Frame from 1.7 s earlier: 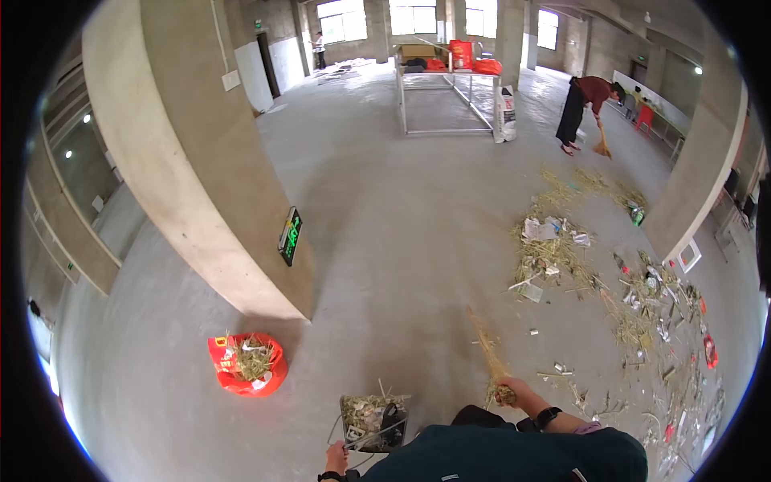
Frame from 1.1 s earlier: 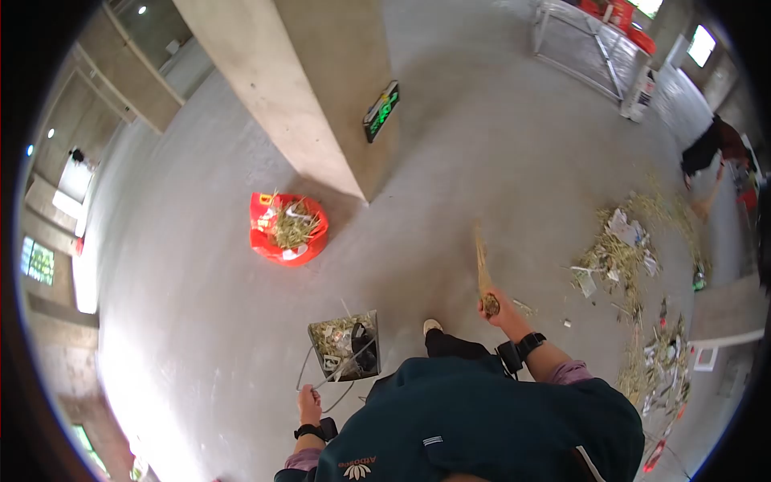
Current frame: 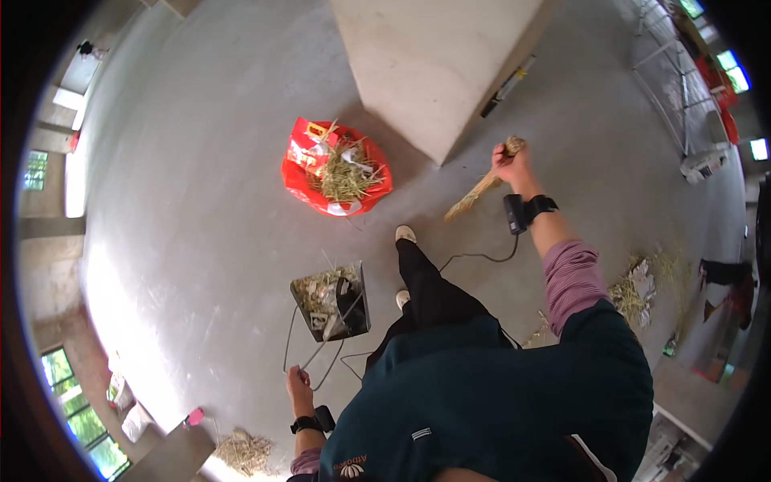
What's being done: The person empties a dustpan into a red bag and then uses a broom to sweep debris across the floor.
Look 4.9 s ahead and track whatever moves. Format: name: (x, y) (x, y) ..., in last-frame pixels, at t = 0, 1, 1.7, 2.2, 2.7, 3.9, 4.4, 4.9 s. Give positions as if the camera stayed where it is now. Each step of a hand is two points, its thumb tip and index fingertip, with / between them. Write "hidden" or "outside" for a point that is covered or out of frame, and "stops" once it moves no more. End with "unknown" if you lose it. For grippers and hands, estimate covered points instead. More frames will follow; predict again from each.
metal dustpan with long handle: (331, 304) (314, 232) (346, 199) (333, 208) (317, 224) (328, 237) (304, 216) (284, 192)
straw broom: (478, 190) (553, 128) stops
red plastic bag: (336, 169) (336, 169) (336, 169) (336, 169) (350, 158) (356, 175) (326, 170) (297, 137)
left hand: (296, 369)/(298, 375) (250, 292)/(245, 302) (281, 241)/(279, 252) (226, 285)/(226, 294) (170, 344)/(166, 347) (240, 337)/(243, 346) (281, 279)/(269, 297) (343, 243)/(322, 268)
right hand: (515, 140)/(506, 145) (528, 194)/(510, 200) (509, 266)/(508, 271) (457, 238)/(455, 245) (429, 222)/(427, 229) (393, 270)/(390, 270) (354, 263)/(345, 254) (361, 269)/(367, 247)

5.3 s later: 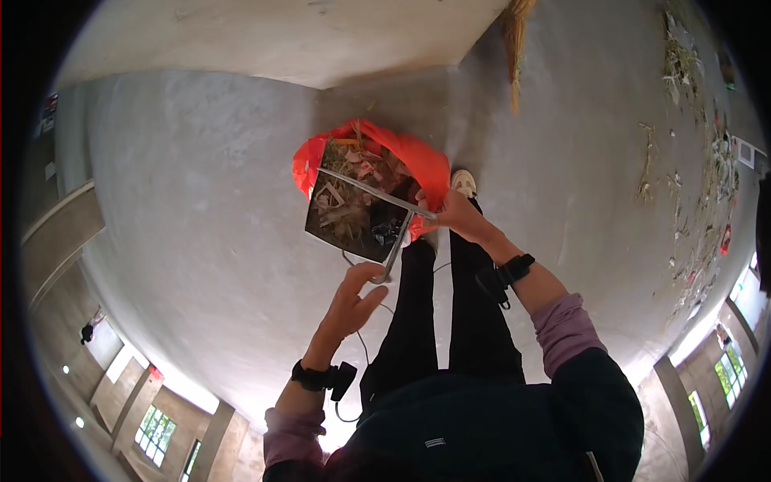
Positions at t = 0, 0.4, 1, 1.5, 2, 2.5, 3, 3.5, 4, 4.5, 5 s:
metal dustpan with long handle: (358, 211) (360, 207) (377, 235) (370, 252) (374, 257) (367, 271) (357, 275) (341, 263) (336, 292) (332, 292) (348, 278)
red plastic bag: (376, 165) (377, 154) (391, 155) (386, 159) (383, 164) (383, 170) (385, 171) (381, 172) (378, 184) (380, 191) (382, 190)
left hand: (383, 289)/(384, 281) (377, 263)/(373, 264) (334, 274)/(352, 290) (300, 261)/(328, 287) (297, 288)/(326, 308) (263, 366)/(302, 367) (244, 372)/(285, 370) (214, 368)/(259, 373) (236, 376)/(264, 376) (283, 363)/(295, 378) (301, 355)/(317, 360)
right hand: (423, 221)/(421, 201) (428, 204)/(424, 186) (456, 178)/(449, 177) (460, 177)/(455, 180) (458, 185)/(454, 186) (461, 186)/(456, 188) (465, 186)/(461, 189) (464, 187)/(459, 188) (466, 190)/(462, 192) stops

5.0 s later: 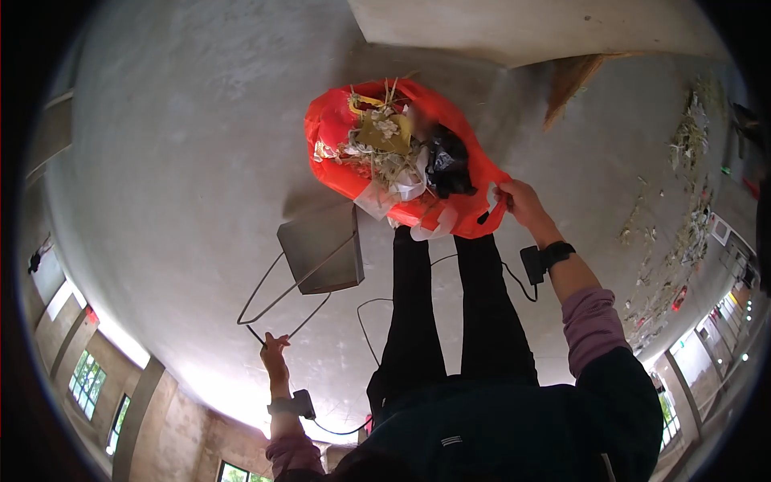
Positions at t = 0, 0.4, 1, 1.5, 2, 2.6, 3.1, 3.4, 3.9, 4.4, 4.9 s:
straw broom: (571, 82) (571, 82) (571, 82) (571, 82) (571, 82) (571, 82) (571, 82) (571, 82) (571, 82) (571, 82) (606, 109)
red plastic bag: (402, 157) (402, 160) (401, 164) (401, 172) (404, 168) (390, 152) (398, 160) (403, 153) (400, 176) stops
left hand: (264, 334)/(283, 342) (293, 352)/(300, 357) (291, 199)/(294, 197) (307, 124)/(297, 118) (326, 121)/(317, 121) (278, 120)/(278, 127) (241, 128)/(241, 133) (262, 162)/(246, 158) (268, 331)/(266, 333) (324, 416)/(324, 418) (350, 445)/(348, 439)
right hand: (504, 184)/(497, 185) (503, 185)/(497, 187) (508, 179)/(501, 178) (510, 185)/(505, 183) (508, 188)/(502, 186) (539, 174)/(527, 172) (573, 187)/(563, 182) (567, 188)/(556, 184) (595, 242)/(588, 241) (682, 175)/(677, 179) (718, 107)/(701, 96)

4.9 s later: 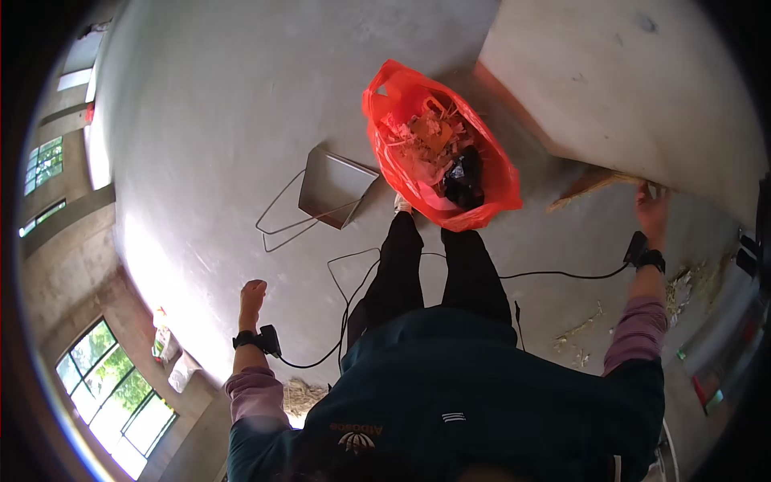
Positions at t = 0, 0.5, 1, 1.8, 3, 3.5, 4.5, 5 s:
metal dustpan with long handle: (335, 188) (335, 188) (343, 159) (390, 192) (494, 178) (530, 183) (562, 180) (580, 177)
straw broom: (594, 184) (589, 207) (547, 230) (532, 300) (503, 306) (539, 288) (566, 268) (597, 252)
left hand: (263, 282)/(263, 280) (256, 226)/(252, 230) (295, 199)/(303, 191) (438, 208)/(434, 199) (502, 187)/(492, 193) (530, 195)/(522, 196) (558, 188)/(552, 188) (572, 183)/(567, 182)
right hand: (667, 186)/(656, 176) (609, 256)/(601, 246) (561, 287)/(556, 279) (514, 381)/(510, 382) (521, 331)/(517, 329) (553, 293)/(550, 292) (560, 278)/(558, 276) (588, 263)/(587, 260)

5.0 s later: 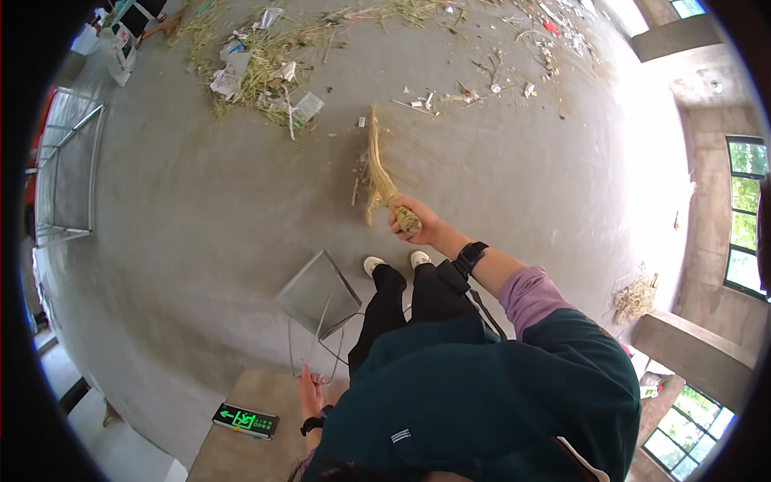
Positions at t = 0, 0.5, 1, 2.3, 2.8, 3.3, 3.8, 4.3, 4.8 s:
metal dustpan with long handle: (319, 296) (316, 310) (331, 303) (424, 329) (419, 338) (409, 335) (406, 339) (407, 327) (380, 307)
straw broom: (381, 178) (417, 200) (379, 160) (370, 190) (378, 176) (414, 207) (412, 183) (356, 253) (367, 116)
left hand: (303, 366)/(310, 375) (304, 368)/(310, 377) (319, 355)/(326, 364) (439, 384)/(450, 389) (442, 387)/(453, 390) (429, 384)/(437, 389) (426, 381)/(429, 385) (424, 379)/(427, 384) (400, 365)/(408, 372)
right hand: (398, 203)/(397, 210) (431, 231)/(430, 237) (430, 203)/(431, 210) (429, 173)/(435, 177) (445, 185)/(448, 188) (478, 200)/(480, 204) (476, 204)/(478, 207) (401, 233)/(405, 236) (413, 116)/(415, 123)

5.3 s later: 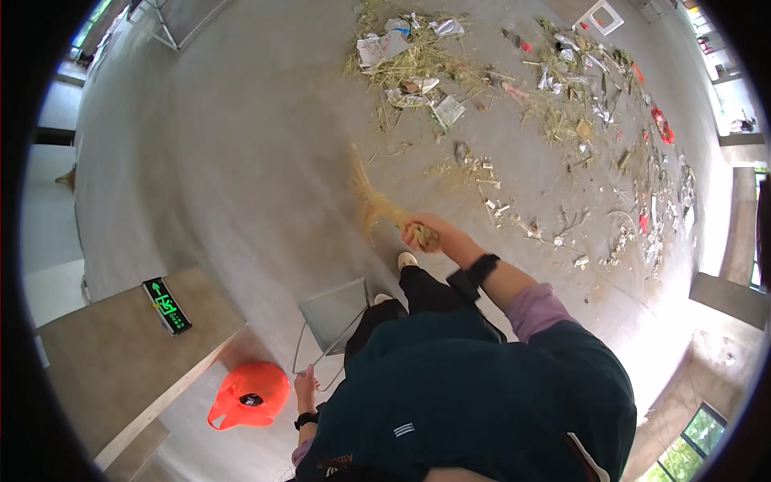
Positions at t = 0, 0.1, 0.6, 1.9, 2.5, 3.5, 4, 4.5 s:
metal dustpan with long handle: (334, 317) (338, 316) (318, 274) (242, 170) (228, 111) (255, 20) outside outside
straw broom: (376, 204) (378, 204) (433, 136) (300, 41) outside outside outside outside
left hand: (311, 366)/(313, 377) (318, 369)/(317, 378) (293, 324)/(295, 334) (219, 204)/(212, 212) (195, 137)/(187, 150) (231, 26)/(222, 34) outside outside
right hand: (408, 219)/(408, 227) (415, 211)/(416, 218) (453, 166)/(450, 171) (320, 52)/(319, 59) outside outside outside outside

